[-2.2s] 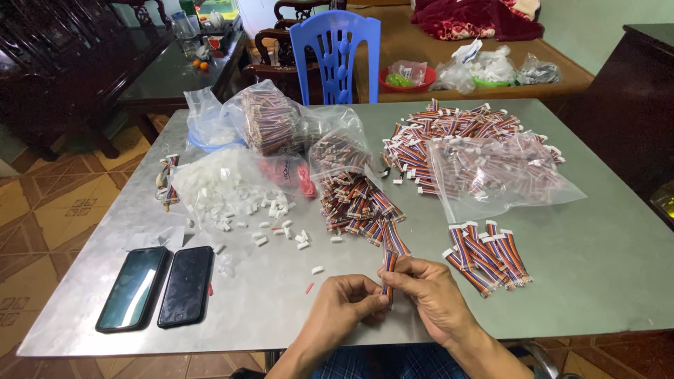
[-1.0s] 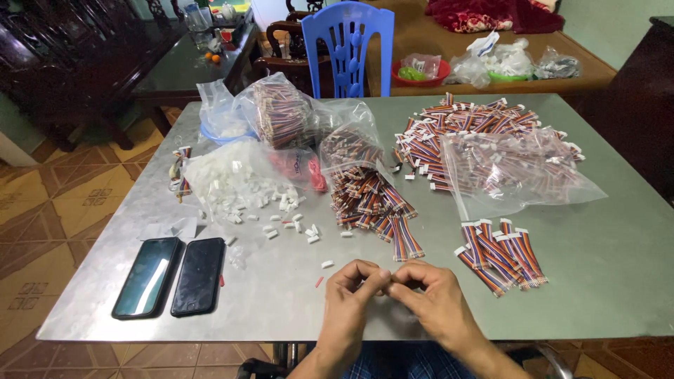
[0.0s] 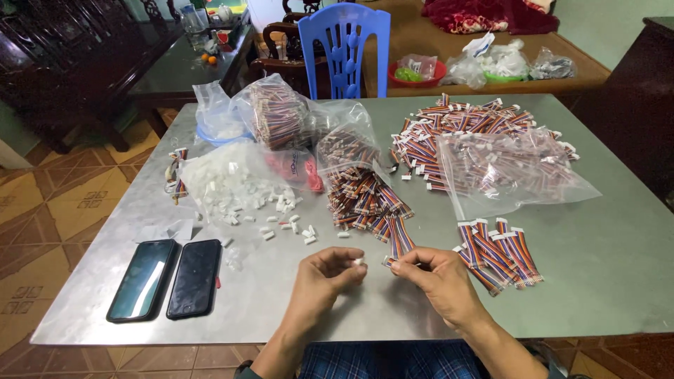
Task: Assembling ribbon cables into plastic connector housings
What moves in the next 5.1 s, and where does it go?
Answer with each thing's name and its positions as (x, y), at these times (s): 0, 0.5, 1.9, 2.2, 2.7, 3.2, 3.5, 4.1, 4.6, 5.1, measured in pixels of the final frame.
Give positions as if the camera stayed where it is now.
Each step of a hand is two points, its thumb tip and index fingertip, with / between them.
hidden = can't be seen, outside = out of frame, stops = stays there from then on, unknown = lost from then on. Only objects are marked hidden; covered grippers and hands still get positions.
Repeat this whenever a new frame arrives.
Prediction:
multicolored ribbon cable: (408, 270) (403, 273) (410, 282) (404, 279) (405, 280) (405, 281) (404, 281) (395, 283) stops
white plastic connector housing: (358, 261) (376, 264) (385, 274) (380, 274) (381, 276) (381, 278) (381, 278) (377, 272) stops
left hand: (365, 271)/(363, 255) (374, 262)/(380, 255) (382, 277)/(390, 262) (375, 276)/(383, 264) (381, 276)/(387, 266) (379, 279)/(389, 267) (379, 277)/(389, 267) (376, 264)/(378, 276) (381, 269)/(383, 279) (373, 261)/(375, 280)
right hand: (391, 265)/(393, 273) (390, 270)/(387, 278) (393, 276)/(397, 285) (389, 278)/(389, 285) (389, 276)/(396, 286) (389, 280)/(393, 288) (389, 279)/(393, 280) (384, 282)/(387, 276) (385, 275)/(384, 281) (379, 278)/(382, 282)

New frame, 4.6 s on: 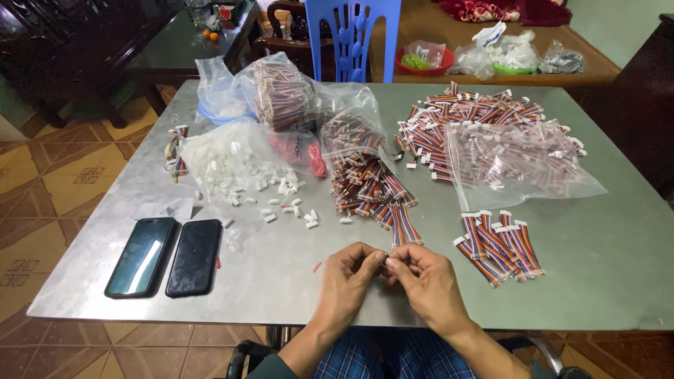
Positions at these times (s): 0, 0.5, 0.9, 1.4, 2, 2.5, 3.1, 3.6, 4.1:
multicolored ribbon cable: (402, 270) (401, 266) (400, 265) (471, 239) (472, 245) stops
multicolored ribbon cable: (397, 226) (397, 226) (397, 226) (397, 226) (396, 225) (396, 238) (392, 238) (395, 250) (398, 251)
white plastic connector housing: (384, 258) (383, 254) (381, 252) (459, 223) stops
left hand: (384, 255)/(386, 265) (377, 246)/(378, 266) (375, 246)/(375, 264) (388, 259)/(392, 252) (386, 259)/(386, 250) (408, 268)/(393, 257) (387, 260)/(387, 267) (390, 266)/(387, 275) (394, 269)/(388, 281)
right hand: (388, 262)/(386, 267) (382, 264)/(385, 268) (383, 262)/(384, 270) (437, 229)/(445, 220) (393, 243)/(403, 234) (391, 237)/(398, 247) (383, 256)/(387, 259) (387, 249)/(392, 253) (392, 247)/(399, 253)

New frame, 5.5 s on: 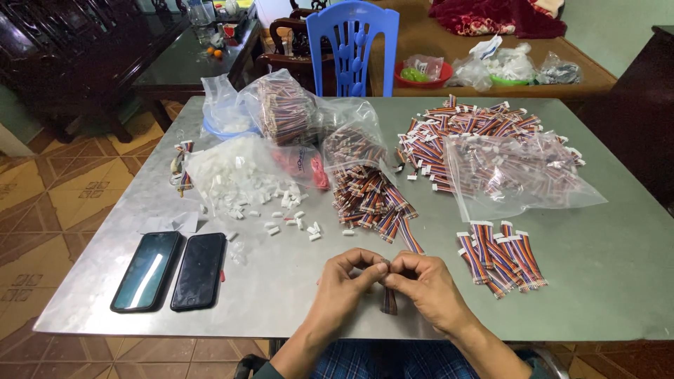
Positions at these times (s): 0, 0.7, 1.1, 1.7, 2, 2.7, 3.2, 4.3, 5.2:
multicolored ribbon cable: (389, 290) (393, 301) (399, 297) (396, 281) (406, 263) stops
white plastic connector housing: (348, 232) (348, 232) (348, 232) (348, 232) (348, 232) (380, 257) stops
left hand: (387, 266)/(384, 269) (391, 276)/(385, 277) (388, 267)/(383, 274) (378, 260)/(370, 270) (368, 259)/(363, 244) (381, 262)/(383, 260) (371, 250)/(370, 248) (380, 255)/(388, 246) (378, 254)/(386, 248)
right hand: (381, 276)/(393, 287) (380, 289)/(399, 296) (384, 280)/(395, 290) (379, 268)/(377, 275) (391, 259)/(391, 264) (395, 257)/(391, 263) (394, 259)/(392, 264) (392, 262)/(391, 270) (390, 262)/(391, 270)

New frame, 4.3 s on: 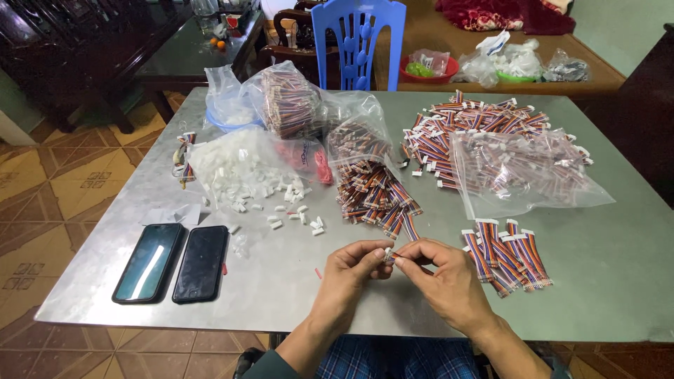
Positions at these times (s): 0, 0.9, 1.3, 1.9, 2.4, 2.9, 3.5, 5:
left hand: (384, 252)/(393, 243) (382, 251)/(390, 245) (383, 254)/(390, 247) (387, 258)/(395, 252) (387, 268)/(394, 256) (386, 264)/(391, 256) (391, 269)/(396, 259) (385, 263)/(394, 255)
right hand: (397, 260)/(395, 267) (395, 259)/(396, 268) (395, 260)/(396, 267) (399, 264)/(406, 279) (401, 269)/(408, 283) (399, 266)/(399, 276) (401, 269)/(408, 279) (393, 272)/(400, 277)

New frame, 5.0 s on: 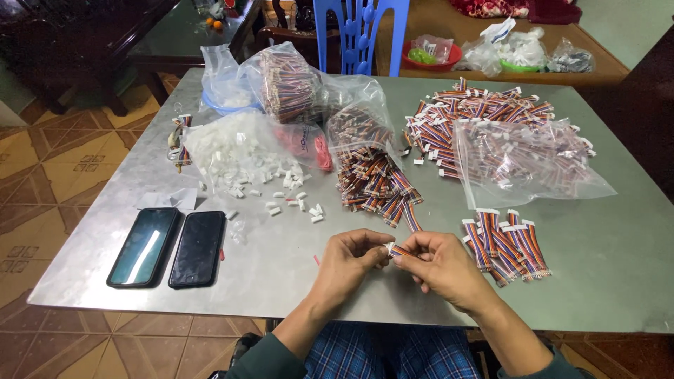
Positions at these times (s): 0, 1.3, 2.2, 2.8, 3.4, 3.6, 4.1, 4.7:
multicolored ribbon cable: (412, 258) (409, 256) (409, 256) (410, 258) (488, 242) (481, 241) stops
multicolored ribbon cable: (411, 217) (411, 217) (411, 217) (411, 217) (402, 228) (384, 240) (385, 243) (400, 256)
white plastic connector housing: (390, 249) (388, 245) (390, 240) (389, 244) (480, 219) (478, 219) stops
left hand: (385, 250)/(394, 242) (385, 240)/(388, 251) (383, 239)/(384, 252) (382, 239)/(380, 255) (400, 249)/(397, 248) (371, 254)/(376, 228) (387, 260)/(369, 245) (399, 277)/(387, 252)
right hand: (393, 260)/(399, 264) (390, 250)/(390, 257) (385, 253)/(389, 261) (385, 254)/(387, 262) (483, 225)/(486, 223) (443, 234)/(442, 235) (382, 259)/(380, 253) (393, 252)/(409, 263)

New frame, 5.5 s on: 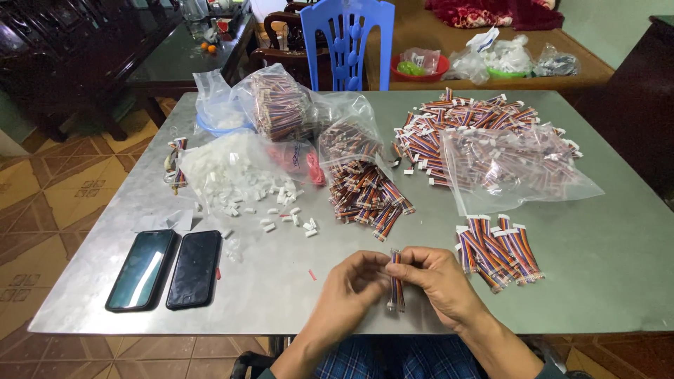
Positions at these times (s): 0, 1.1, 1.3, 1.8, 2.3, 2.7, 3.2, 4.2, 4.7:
multicolored ribbon cable: (396, 280) (404, 302) (407, 305) (394, 282) (400, 266) (406, 263) (405, 263) (409, 266) (411, 272)
white plastic connector housing: (311, 233) (311, 233) (311, 233) (311, 233) (311, 228) (344, 239) (378, 251) (384, 260) (386, 265)
left hand: (386, 281)/(389, 264) (399, 270)/(387, 276) (397, 277)/(388, 281) (378, 257)/(368, 269) (309, 234)/(308, 234) (347, 244)/(354, 234) (377, 253)/(381, 241) (382, 260)/(389, 250) (382, 269)/(390, 254)
right hand: (387, 268)/(400, 279) (387, 283)/(400, 290) (385, 291)/(398, 294) (380, 267)/(383, 278) (387, 263)/(387, 269) (393, 258)/(394, 266) (394, 259)/(389, 264) (396, 263)/(397, 275) (397, 271)/(399, 280)

